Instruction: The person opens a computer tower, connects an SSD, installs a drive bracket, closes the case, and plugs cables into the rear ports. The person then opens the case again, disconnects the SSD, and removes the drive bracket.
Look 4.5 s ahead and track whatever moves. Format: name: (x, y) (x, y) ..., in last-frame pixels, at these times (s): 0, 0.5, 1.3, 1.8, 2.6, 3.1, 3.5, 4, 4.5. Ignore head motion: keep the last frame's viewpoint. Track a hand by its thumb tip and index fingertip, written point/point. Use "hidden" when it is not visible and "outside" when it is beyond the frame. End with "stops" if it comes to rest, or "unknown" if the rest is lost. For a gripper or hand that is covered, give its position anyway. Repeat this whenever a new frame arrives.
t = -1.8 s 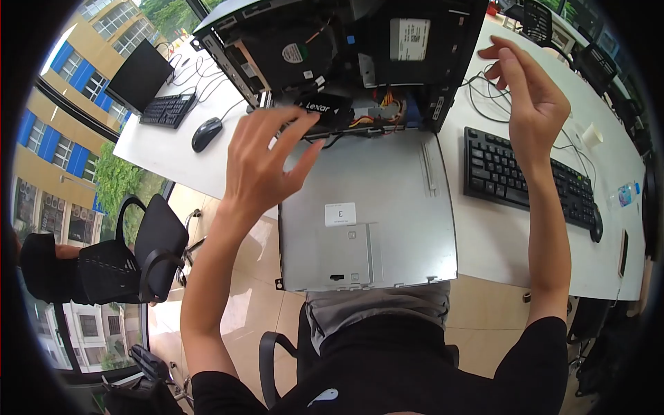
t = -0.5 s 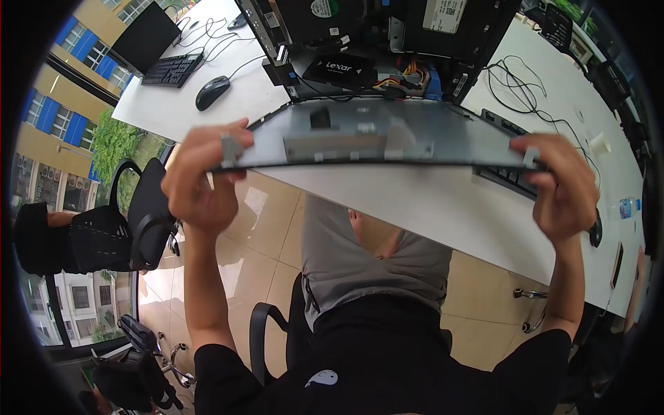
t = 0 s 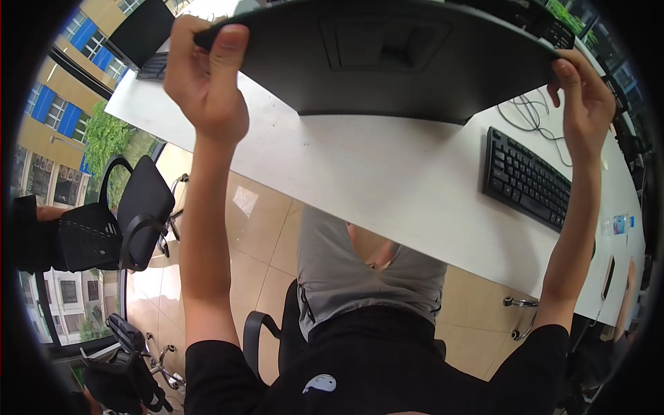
black computer tower: (394, 50) (394, 50) (398, 3) (420, 33) (280, 79) (291, 76) (282, 62) (288, 55) (314, 40)
computer case side panel: (382, 62) (394, 43) (392, 37) (401, 52) hidden hidden hidden hidden hidden
black power cord: hidden hidden hidden hidden (427, 38) (427, 38) (427, 38) (415, 37) (397, 29)
left hand: (237, 27)/(226, 36) outside outside (322, 23)/(247, 7) (282, 36)/(286, 62) outside outside outside outside
right hand: (556, 60)/(545, 48) (537, 16)/(563, 3) (515, 1)/outside (512, 51)/(520, 22) (376, 277)/(398, 188) (373, 259)/(361, 217) (450, 189)/(445, 175) (433, 42)/(413, 37) (404, 43)/(397, 43)

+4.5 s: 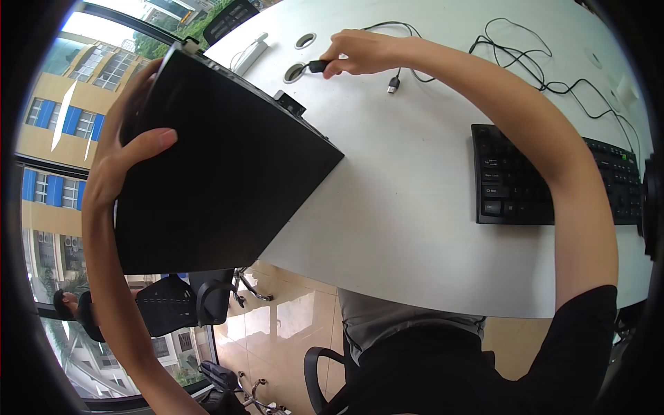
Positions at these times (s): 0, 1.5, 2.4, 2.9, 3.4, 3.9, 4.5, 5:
black computer tower: (218, 166) (232, 155) (216, 150) (232, 148) (231, 149) (231, 148) (221, 155) (216, 154)
black power cord: (315, 66) (322, 129) (336, 120) stops
black USB cable: (379, 25) (379, 25) (379, 25) (317, 61) (283, 93) stops
black USB cable: (394, 84) (394, 84) (394, 82) (347, 70) hidden hidden (340, 94) (350, 64)
left hand: (168, 143)/(153, 68) (158, 130)/(157, 58) (160, 131)/(164, 51) stops
right hand: (335, 73)/(333, 75) (346, 130)/(341, 130) (406, 77)/(393, 76) (328, 57)/(327, 64) (297, 85)/(298, 91) (290, 85)/(282, 92) (336, 52)/(322, 51) (363, 52)/(362, 53)

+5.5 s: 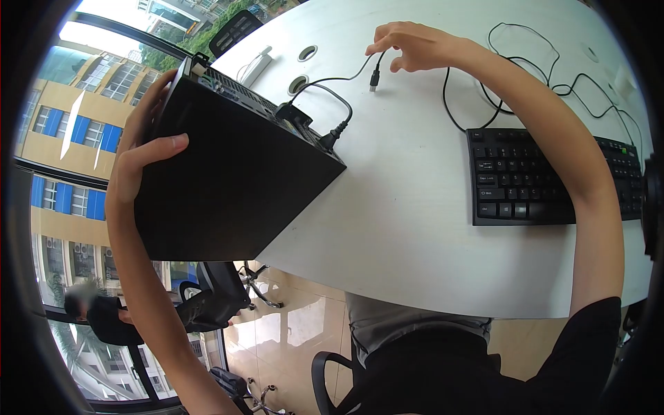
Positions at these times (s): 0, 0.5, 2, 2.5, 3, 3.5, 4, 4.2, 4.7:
black computer tower: (228, 166) (229, 168) (238, 163) (205, 189) (234, 157) (244, 184) (351, 133) (320, 160) (250, 187)
computer case side panel: hidden hidden hidden hidden hidden hidden (278, 177) (248, 198) (248, 198)
black USB cable: (375, 78) (368, 61) (287, 117) (289, 114) (289, 114) hidden hidden hidden hidden
left hand: (176, 146)/(173, 72) (176, 146)/(175, 74) (177, 144)/(176, 73) (134, 173)/(88, 143) (205, 252)/(211, 229) (270, 276)/(242, 266) (372, 318)/(321, 269) (267, 266)/(268, 222) (207, 111)/(239, 88)
right hand: (390, 63)/(372, 55) (384, 46)/(374, 35) (305, 96)/(297, 104) (345, 62)/(341, 53) (337, 202)/(337, 161) (338, 134)/(338, 109) (368, 123)/(369, 107) (414, 183)/(399, 119) (316, 299)/(303, 184)

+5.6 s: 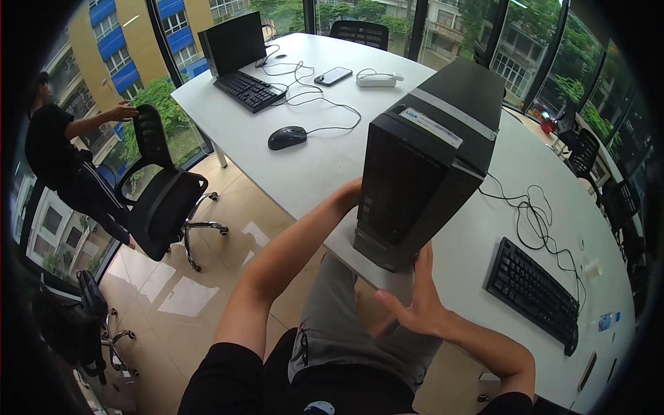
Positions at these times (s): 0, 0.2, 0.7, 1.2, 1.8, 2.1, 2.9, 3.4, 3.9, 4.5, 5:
black computer tower: (431, 161) (423, 162) (434, 158) (430, 156) (405, 155) (402, 148) (410, 140) (411, 139) (419, 141) (413, 143) (420, 144)
black USB cable: (463, 149) (463, 149) (463, 149) (463, 149) (463, 149) (463, 149) (463, 149) (463, 149) (491, 134) (501, 132) (477, 124)
black USB cable: hidden hidden hidden hidden hidden hidden (477, 130) (479, 156) (477, 148) (473, 139) (473, 139)
left hand: (402, 154)/(414, 161) (365, 134)/(395, 137) (415, 247)/(346, 203) (412, 248)/(347, 205) (411, 253)/(345, 213) (412, 250)/(346, 208) (411, 248)/(352, 208) (409, 247)/(350, 211) (412, 246)/(361, 210) (409, 246)/(353, 211) (415, 247)/(361, 209)
right hand: (385, 291)/(426, 233) (447, 240)/(447, 219) (466, 148)/(458, 153) (456, 142)/(456, 151) (458, 149)/(462, 159) (479, 127)/(473, 142) (475, 122)/(478, 126) (483, 146)/(488, 159) (470, 122)/(478, 130) (499, 119)/(495, 129) (487, 113)/(484, 121)

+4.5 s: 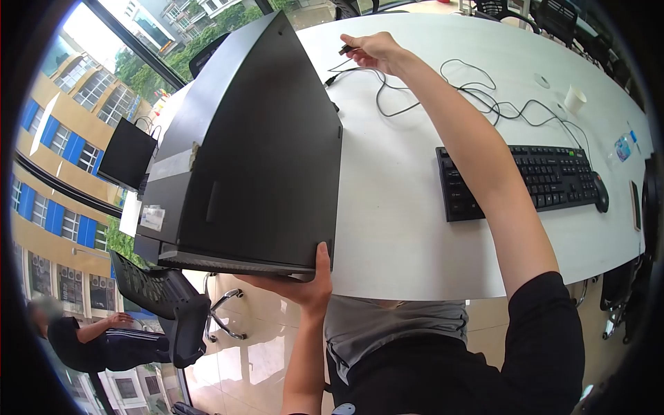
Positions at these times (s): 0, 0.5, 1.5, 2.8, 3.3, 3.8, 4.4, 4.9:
black computer tower: (249, 156) (248, 155) (251, 150) (292, 132) (283, 112) (262, 121) (275, 147) (275, 147)
computer case side panel: hidden hidden hidden (302, 161) (301, 130) (289, 137) (301, 146) (315, 239)
black USB cable: (347, 49) (326, 60) (326, 60) hidden hidden hidden hidden hidden
left hand: (320, 246)/(233, 267) (320, 246)/(230, 266) (193, 166)/(215, 153) (175, 162)/(184, 148) (187, 197)/(180, 176) (218, 155)/(136, 170) (231, 168)/(132, 192) (267, 304)/(174, 305)
right hand: (340, 38)/(346, 49) (325, 43)/(333, 51) (278, 344)/(263, 241) (388, 243)/(397, 131) (390, 108)/(380, 78) (364, 79)/(383, 25) (388, 79)/(403, 24) (460, 243)/(447, 240)

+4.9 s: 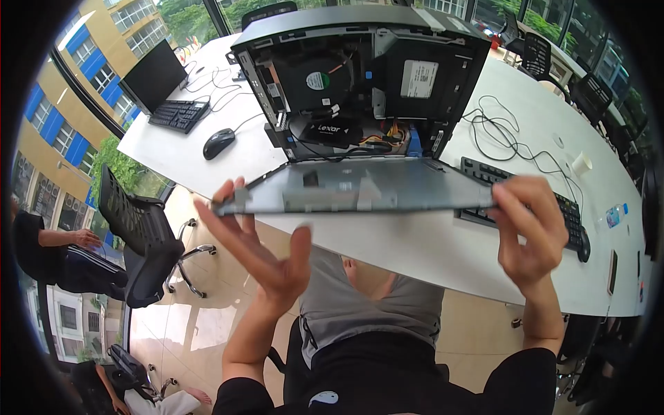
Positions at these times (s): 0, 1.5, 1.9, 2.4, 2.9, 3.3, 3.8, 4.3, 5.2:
computer case side panel: (358, 187) (365, 234) stops
black Lexar SSD: (330, 131) (333, 135) (344, 149) (348, 184) (277, 194) (306, 202) (322, 200) (333, 208) (333, 208)
SATA cables with black connector: (368, 140) (368, 140) (368, 140) (376, 174) (382, 163) (365, 166) (372, 163) stops
left hand: (306, 226)/(199, 199) (331, 165)/(334, 139) (341, 162)/(353, 149) (335, 197)/(352, 187) (270, 200)/(279, 192) (299, 215)/(316, 207) (331, 204)/(335, 179) (406, 81)/(363, 51) (397, 79)/(370, 60)
right hand: (493, 205)/(497, 186) (429, 251)/(431, 239) (415, 195)/(416, 178) (391, 186)/(377, 172) (391, 166)/(384, 154) (382, 188)/(379, 175) (477, 103)/(471, 91) (478, 72)/(481, 64) (473, 82)/(471, 81)

